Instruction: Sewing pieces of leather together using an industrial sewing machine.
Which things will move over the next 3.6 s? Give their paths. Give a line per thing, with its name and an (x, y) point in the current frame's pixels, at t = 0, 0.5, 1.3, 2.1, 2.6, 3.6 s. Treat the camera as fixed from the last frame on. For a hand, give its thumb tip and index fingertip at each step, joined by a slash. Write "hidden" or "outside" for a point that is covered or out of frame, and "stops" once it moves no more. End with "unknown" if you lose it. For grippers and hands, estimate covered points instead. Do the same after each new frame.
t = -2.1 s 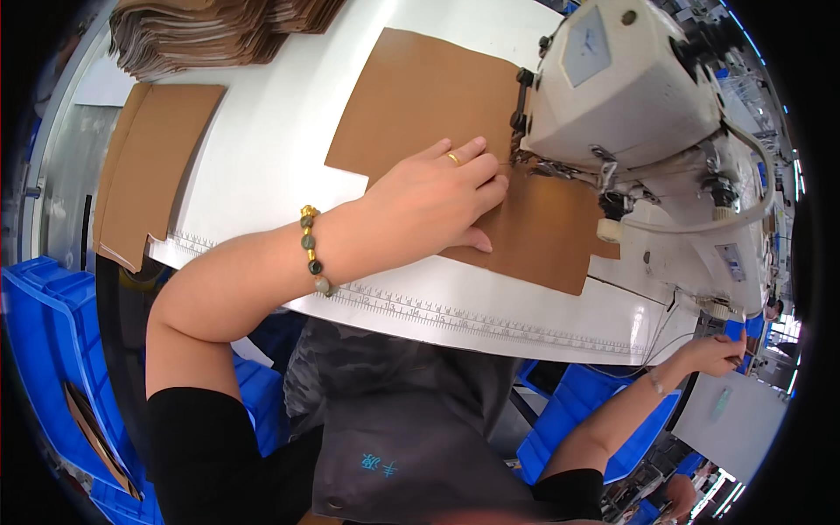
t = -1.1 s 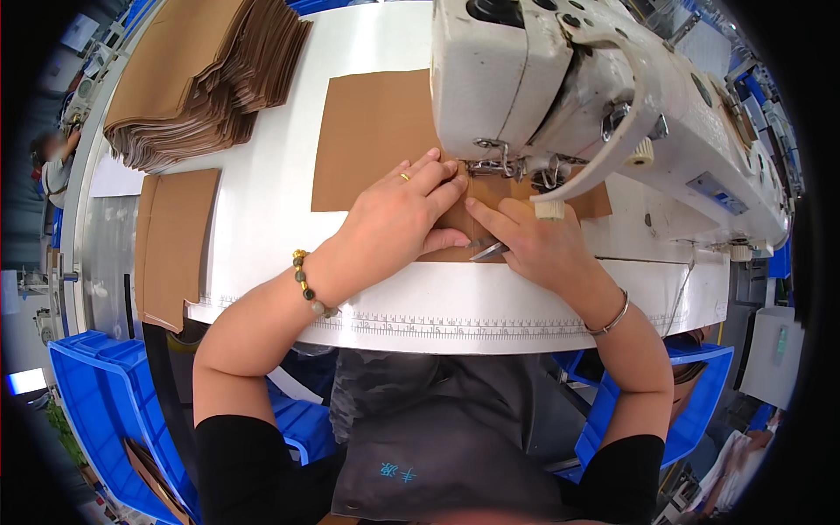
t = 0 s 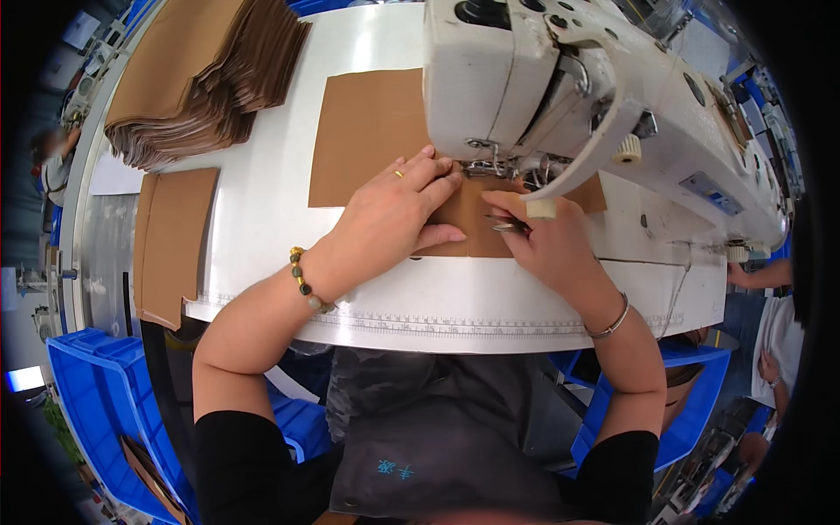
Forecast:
brown leather panel: (453, 171) (431, 198) (380, 253) (385, 260) (390, 262) (392, 243)
red-handled thread snips: (509, 224) (490, 237) (422, 255) (433, 248) (416, 244) (678, 402)
left hand: (456, 237)/(451, 180) (379, 258)/(385, 201) (342, 257)/(326, 258) (334, 255)/(322, 260) (348, 269)/(334, 262) (354, 262)/(334, 254)
right hand: (505, 218)/(489, 189) (475, 229)/(478, 228) (420, 268)/(413, 237) (418, 263)/(425, 236) (402, 257)/(409, 231) (666, 394)/(675, 397)

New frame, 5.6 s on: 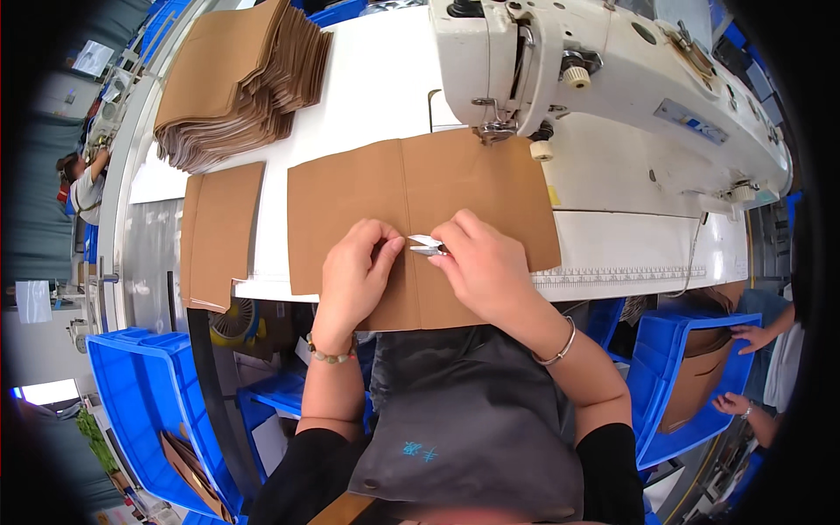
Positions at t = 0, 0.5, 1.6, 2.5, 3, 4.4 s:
brown leather panel: (417, 226) (415, 225) (413, 243) (626, 344) (720, 396) hidden
small bundle of sewn leather panels: (219, 230) (219, 230) (296, 270) (503, 343) (708, 387) hidden
red-handled thread snips: (433, 247) (433, 235) (606, 206) stops
left hand: (396, 240)/(390, 243) (391, 243)/(385, 246) (295, 326)/(310, 288) (463, 442)/(471, 416) (665, 463)/(671, 442) (638, 298)/(677, 262)
right hand: (437, 262)/(445, 247) (443, 246)/(450, 239) (472, 329)/(456, 291) (653, 338)/(638, 312) (729, 420)/(722, 396) unknown

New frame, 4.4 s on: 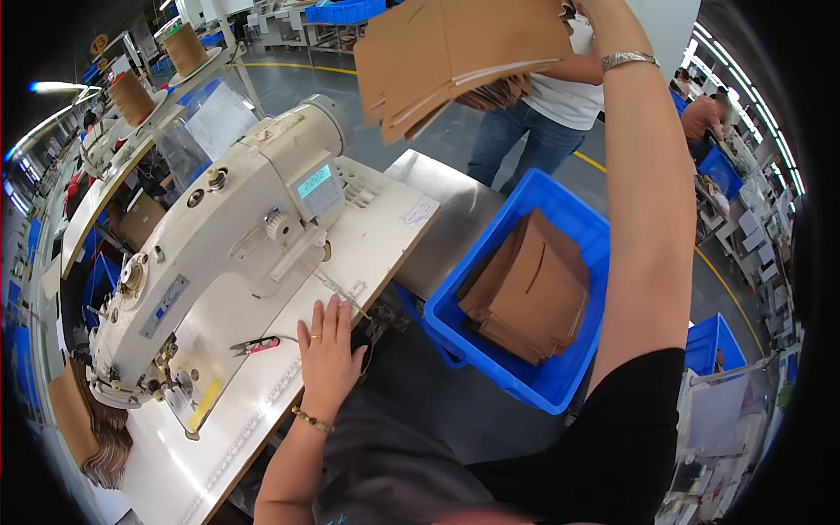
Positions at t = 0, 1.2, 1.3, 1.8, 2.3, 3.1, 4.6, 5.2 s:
brown leather panel: (466, 52) (444, 140) (441, 140) hidden hidden hidden hidden hidden
small bundle of sewn leather panels: (459, 52) (442, 141) (440, 140) hidden hidden hidden hidden hidden
brown leather panel: hidden hidden hidden hidden (68, 427) (69, 422) (176, 473) (191, 414)
red-handled thread snips: (256, 345) (256, 345) (256, 345) (249, 348) (251, 335) (276, 337) (237, 456) (256, 362)
left hand: (362, 350)/(345, 303) (363, 354)/(348, 306) (365, 352)/(349, 305) (363, 407)/(367, 393) (196, 491)/(186, 488) (92, 417)/(94, 418) (210, 479)/(185, 463) (220, 432)/(184, 406)
right hand: outside (506, 111)/(508, 109) (490, 123)/(494, 123) (259, 348)/(251, 339) (247, 343)/(244, 328) (266, 336)/(267, 333) (234, 434)/(216, 432) (263, 345)/(239, 346)

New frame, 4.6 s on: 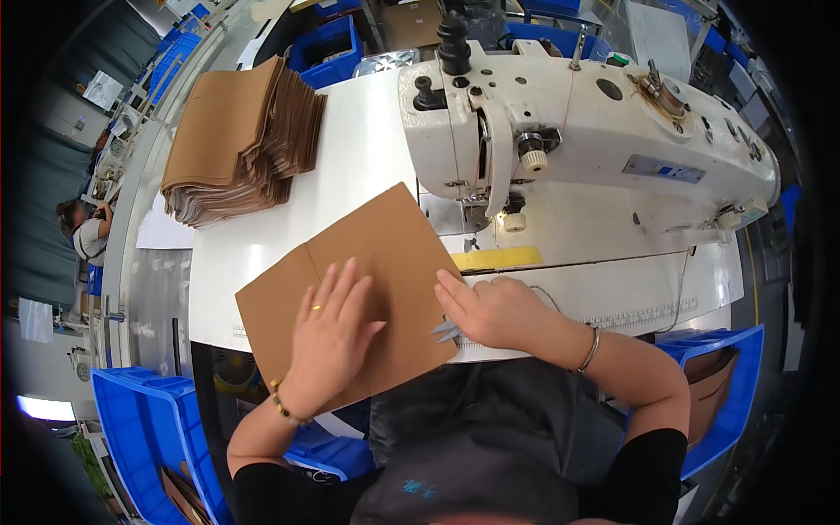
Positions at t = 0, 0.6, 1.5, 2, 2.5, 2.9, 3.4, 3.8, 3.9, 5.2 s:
brown leather panel: (354, 299) (451, 250) (457, 231) (450, 222) (452, 222) (447, 221) (433, 220) stops
red-handled thread snips: (450, 332) (573, 267) (624, 241) stops
left hand: (380, 328)/(363, 285) (454, 291)/(434, 227) (471, 262)/(447, 207) (456, 237)/(469, 223) (434, 231)/(444, 215) (470, 280)/(457, 217) (475, 273)/(462, 213) stops
right hand: (468, 306)/(449, 287) (588, 258)/(567, 235) (494, 211)/(496, 214) (487, 254)/(484, 239) (484, 259)/(481, 214) (489, 253)/(485, 209) unknown

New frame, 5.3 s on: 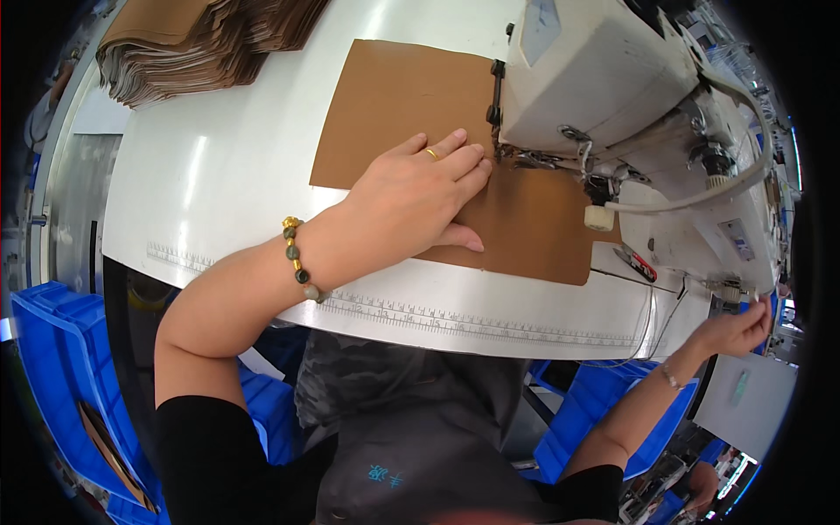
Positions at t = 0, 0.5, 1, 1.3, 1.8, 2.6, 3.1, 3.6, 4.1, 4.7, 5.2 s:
brown leather panel: (466, 163) (467, 164) (465, 152) (459, 158) (462, 136) (327, 158) (371, 170) (345, 142) (361, 159) (368, 196) (355, 200)
red-handled thread snips: (637, 262) (637, 262) (637, 262) (637, 262) (637, 262) (621, 255) (615, 244) (618, 227) (607, 226) (609, 245) (610, 249)
left hand: (470, 239)/(482, 163) (471, 245)/(482, 163) (476, 226)/(478, 152) (469, 228)/(476, 159) (419, 190)/(450, 137) (258, 246)/(261, 201) (312, 243)/(292, 207) (305, 200)/(291, 162) (315, 211)/(293, 184) (330, 225)/(300, 226) (329, 235)/(296, 201)
right hand: (761, 307)/(766, 298) (513, 220)/(495, 187) (511, 222)/(488, 187) (502, 219)/(495, 203) (494, 185)/(493, 182) (597, 253)/(600, 243) (611, 240)/(618, 241) (616, 235)/(624, 229) (607, 239)/(619, 232) (608, 258)/(622, 253) (612, 262)/(629, 256)

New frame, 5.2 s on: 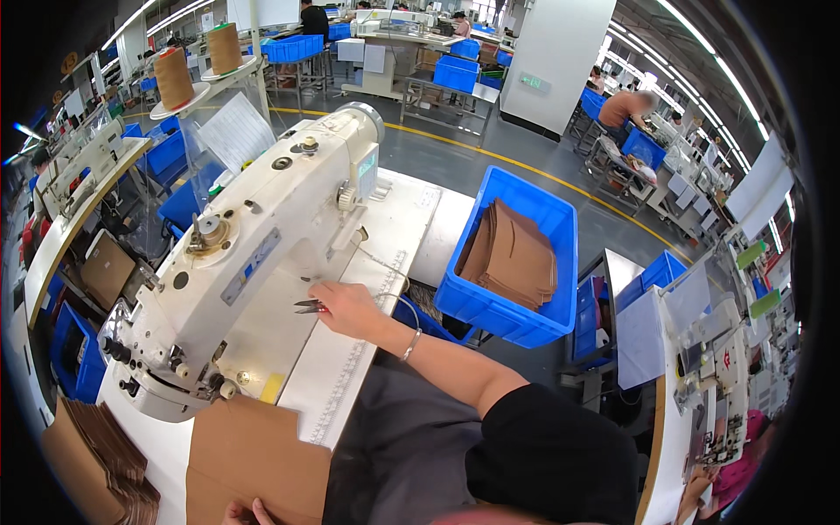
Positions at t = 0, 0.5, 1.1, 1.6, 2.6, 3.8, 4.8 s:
brown leather panel: (256, 470) (261, 485) (259, 477) (259, 477) (271, 472) (245, 489) (222, 482)
red-handled thread snips: (312, 306) (282, 357) (268, 482) (262, 490) (312, 322) (302, 343) (302, 343)
blue plastic bin of leather pieces: (512, 259) (512, 259) (512, 259) (512, 259) (512, 259) (509, 256) (445, 221)
left hand: (256, 498)/(236, 506) (270, 509)/(244, 509) (258, 506)/(249, 508) (253, 502)/(247, 505) outside outside/(316, 510) outside/(285, 515)
right hand: (319, 310)/(314, 296) (289, 364)/(281, 344) (280, 482)/(269, 472) (274, 486)/(268, 478) (309, 327)/(308, 312) (500, 321)/(517, 294) (424, 281)/(436, 268)

